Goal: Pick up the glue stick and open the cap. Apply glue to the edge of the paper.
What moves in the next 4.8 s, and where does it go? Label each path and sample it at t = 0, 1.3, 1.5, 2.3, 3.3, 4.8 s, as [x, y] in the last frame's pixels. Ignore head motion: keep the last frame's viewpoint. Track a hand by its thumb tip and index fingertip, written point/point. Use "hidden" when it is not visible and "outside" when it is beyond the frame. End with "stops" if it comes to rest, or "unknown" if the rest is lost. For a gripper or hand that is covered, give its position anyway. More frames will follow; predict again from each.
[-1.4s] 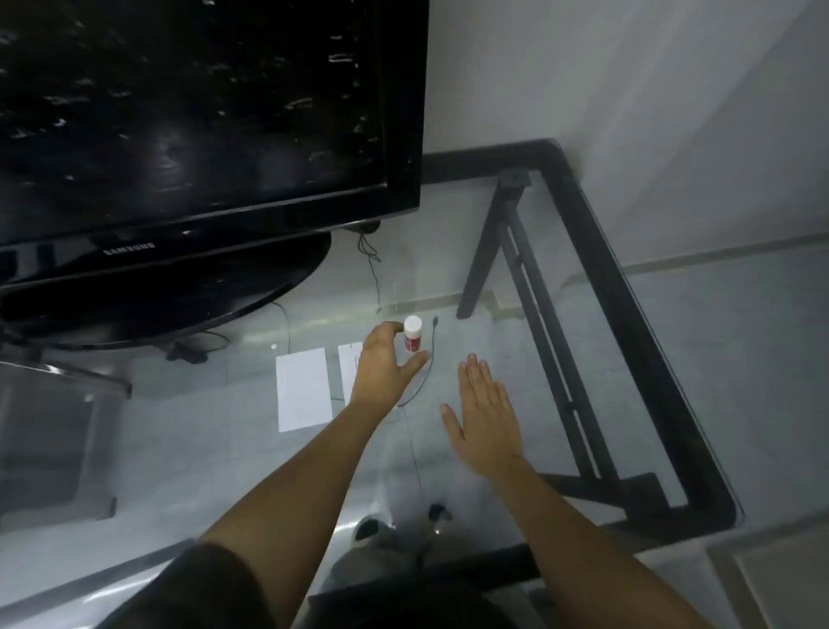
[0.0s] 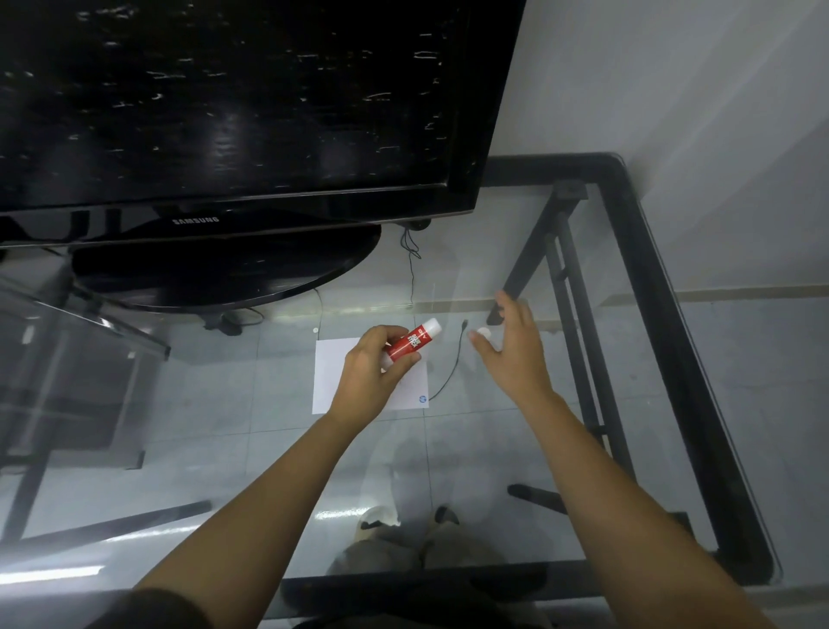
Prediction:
red and white glue stick: [411, 342] [413, 311] [410, 310] [401, 311] [367, 317] [391, 423]
left hand: [417, 353]/[402, 329] [385, 333]/[382, 326] [389, 339]/[377, 318] [381, 339]/[373, 317] [352, 345]/[340, 318] [398, 444]/[394, 423]
right hand: [468, 331]/[493, 296] [432, 295]/[417, 305] [431, 292]/[419, 298] [422, 299]/[417, 300] [393, 327]/[420, 283] [418, 459]/[430, 392]

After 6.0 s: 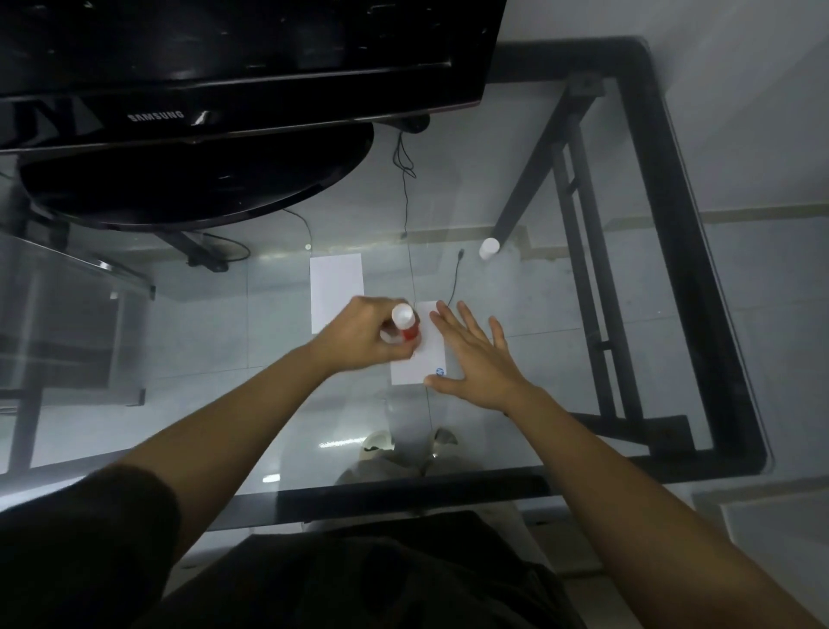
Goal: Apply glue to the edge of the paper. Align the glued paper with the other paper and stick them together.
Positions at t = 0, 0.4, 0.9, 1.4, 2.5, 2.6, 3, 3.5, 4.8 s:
red and white glue stick: [407, 324] [407, 356] [411, 349] [416, 321] [419, 287] [426, 331] [423, 295] [376, 302] [464, 225]
left hand: [417, 345]/[413, 327] [418, 377]/[417, 359] [422, 369]/[420, 351] [427, 340]/[422, 326] [433, 315]/[429, 301] [437, 350]/[434, 334] [436, 316]/[430, 301] [385, 300]/[386, 293] [399, 329]/[390, 296]
right hand: [424, 375]/[435, 308] [424, 375]/[436, 308] [423, 375]/[438, 307] [425, 376]/[460, 300] [424, 377]/[460, 300] [424, 375]/[460, 300] [425, 376]/[459, 302] [424, 379]/[445, 304] [425, 379]/[446, 304]

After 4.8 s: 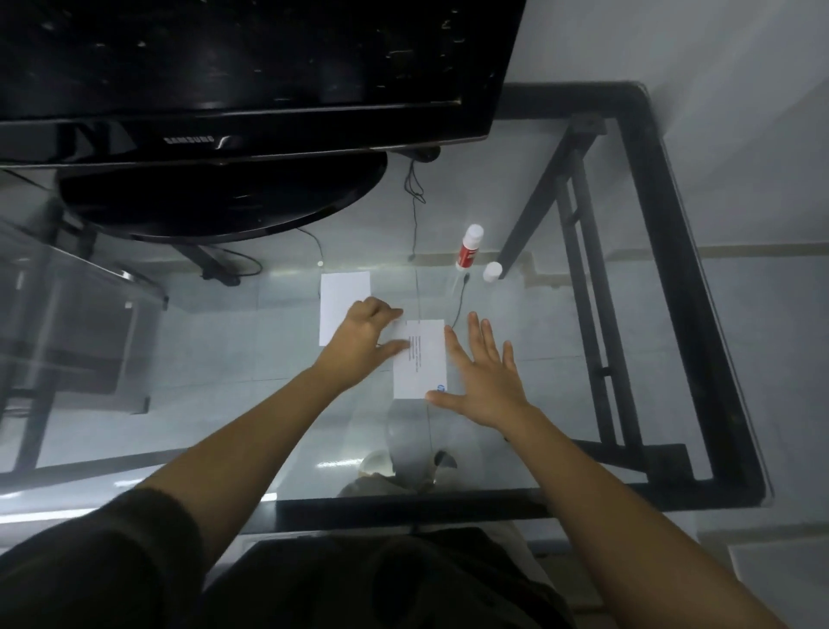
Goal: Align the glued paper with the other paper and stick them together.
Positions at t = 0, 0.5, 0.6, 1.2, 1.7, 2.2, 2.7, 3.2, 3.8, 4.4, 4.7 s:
white paper with printed text: [420, 359] [419, 361] [420, 363] [424, 346] [486, 311] [490, 318] [426, 316] [407, 348] [408, 333] stops
blank white paper: [345, 305] [345, 305] [345, 305] [345, 305] [371, 320] [407, 335] [404, 334] [404, 334] hidden hidden hidden
left hand: [402, 344]/[396, 312] [410, 351]/[403, 331] [413, 351]/[406, 335] [406, 324]/[390, 302] [359, 337]/[357, 316] [393, 316]/[391, 303] [406, 299]/[393, 315] [389, 319]/[380, 310] [387, 308]/[368, 296] [390, 308]/[362, 294] [392, 307]/[361, 294]
right hand: [426, 394]/[449, 323] [425, 392]/[449, 321] [425, 392]/[449, 321] [442, 356]/[445, 347] [503, 324]/[510, 311] [498, 331]/[505, 312] [437, 320]/[457, 290] [433, 317]/[433, 323] [433, 301]/[434, 307] [432, 299]/[436, 304] [424, 310]/[427, 291]

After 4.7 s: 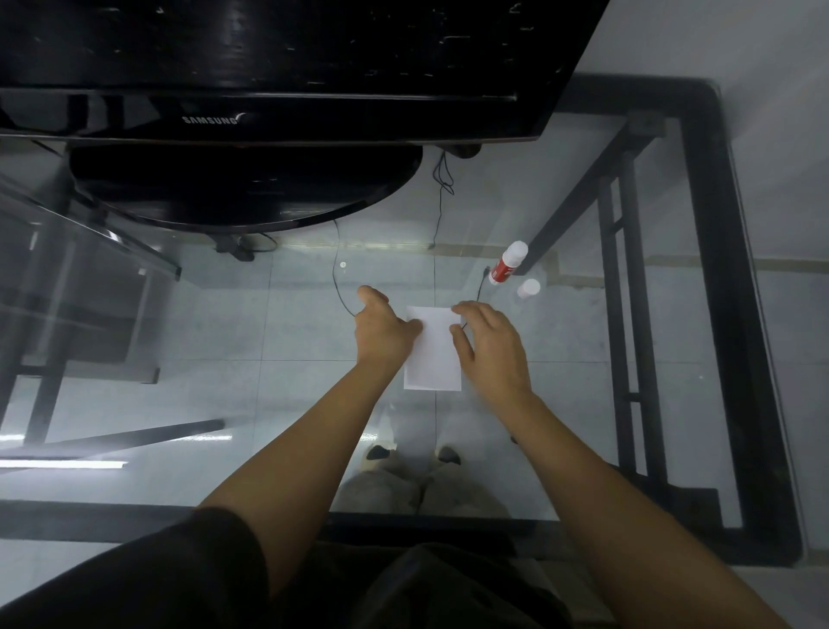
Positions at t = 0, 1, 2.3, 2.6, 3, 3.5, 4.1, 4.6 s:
left hand: [416, 318]/[385, 302] [402, 398]/[423, 352] [419, 356]/[414, 313] [419, 357]/[415, 315] [419, 358]/[416, 315] [421, 379]/[428, 335] [422, 345]/[427, 304] [420, 346]/[418, 301]
right hand: [452, 326]/[455, 305] [444, 357]/[447, 310] [450, 364]/[454, 319] [451, 352]/[453, 307] [449, 350]/[456, 303] [445, 373]/[458, 319] stops

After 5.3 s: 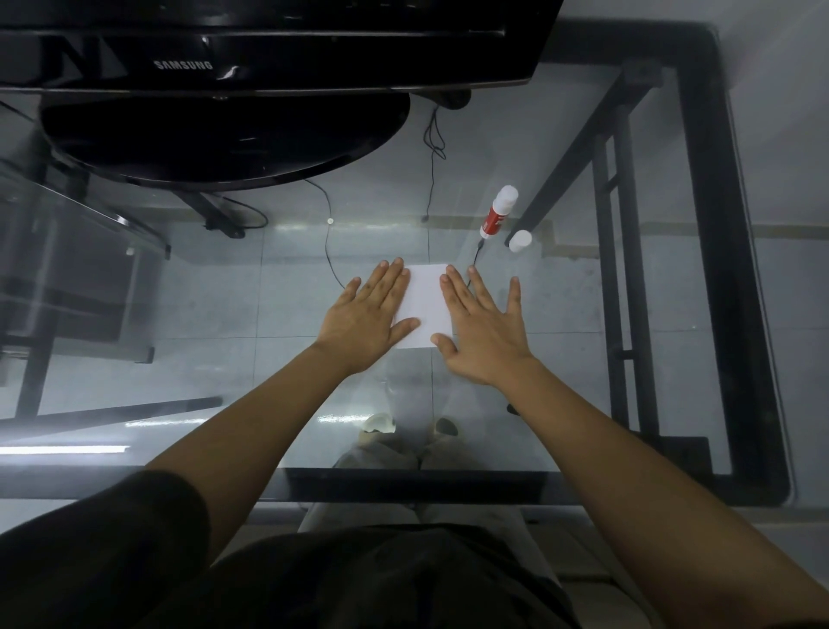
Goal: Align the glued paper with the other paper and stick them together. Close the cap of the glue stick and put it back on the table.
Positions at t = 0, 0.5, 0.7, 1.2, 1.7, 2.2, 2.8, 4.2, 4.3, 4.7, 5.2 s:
red and white glue stick: [497, 213] [497, 213] [497, 213] [486, 183] [450, 103] [444, 102] [444, 79] [406, 88] [418, 74] [423, 57] [455, 90]
left hand: [413, 317]/[399, 265] [419, 285]/[400, 237] [463, 242]/[445, 201] [490, 194]/[485, 187] [428, 114]/[407, 133] [364, 111]/[420, 147] [372, 104]/[400, 143] [338, 90]/[394, 186] [326, 68]/[385, 124] [352, 73]/[356, 185] [438, 153]/[408, 128]
right hand: [432, 331]/[446, 271] [460, 319]/[480, 271] [479, 324]/[503, 281] [501, 294]/[509, 265] [459, 65]/[432, 98] [490, 39]/[458, 50] [492, 27]/[450, 50] [460, 33]/[423, 47] [472, 16]/[431, 38] [476, 1]/[433, 44] [515, 59]/[484, 80]

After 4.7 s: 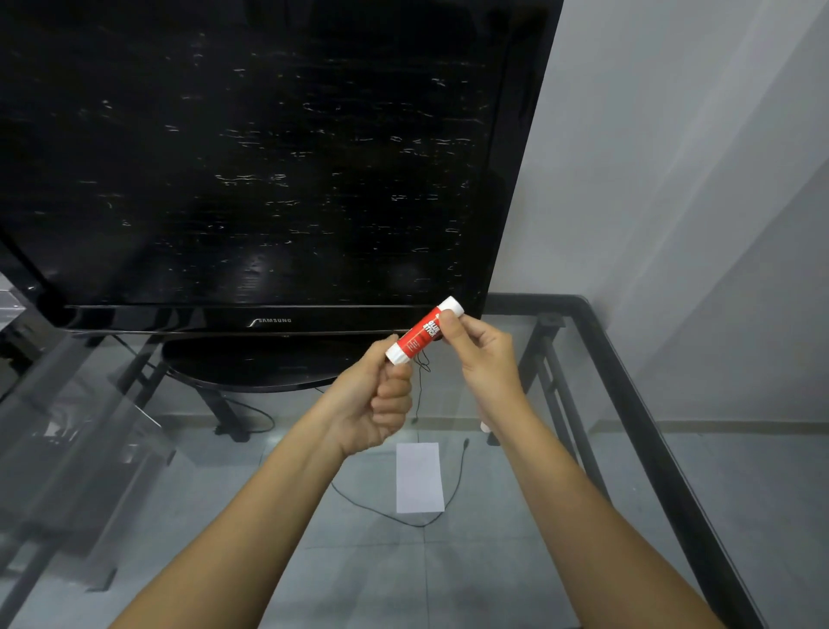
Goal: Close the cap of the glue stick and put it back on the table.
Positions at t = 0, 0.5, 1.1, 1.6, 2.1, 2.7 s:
red and white glue stick: [424, 331] [436, 337] [409, 355] [430, 351] [433, 353] [461, 402]
white glue stick cap: [484, 427] [484, 427] [482, 407] [467, 326] [459, 334] [471, 388]
left hand: [395, 334]/[397, 375] [430, 363]/[415, 353] [402, 378]/[388, 370] [423, 374]/[412, 363] [423, 380]/[414, 366] [399, 409]/[387, 388]
right hand: [441, 317]/[427, 326] [460, 327]/[449, 332] [487, 407]/[486, 403] [467, 333]/[469, 313] [460, 338]/[461, 316] [459, 397]/[463, 390]

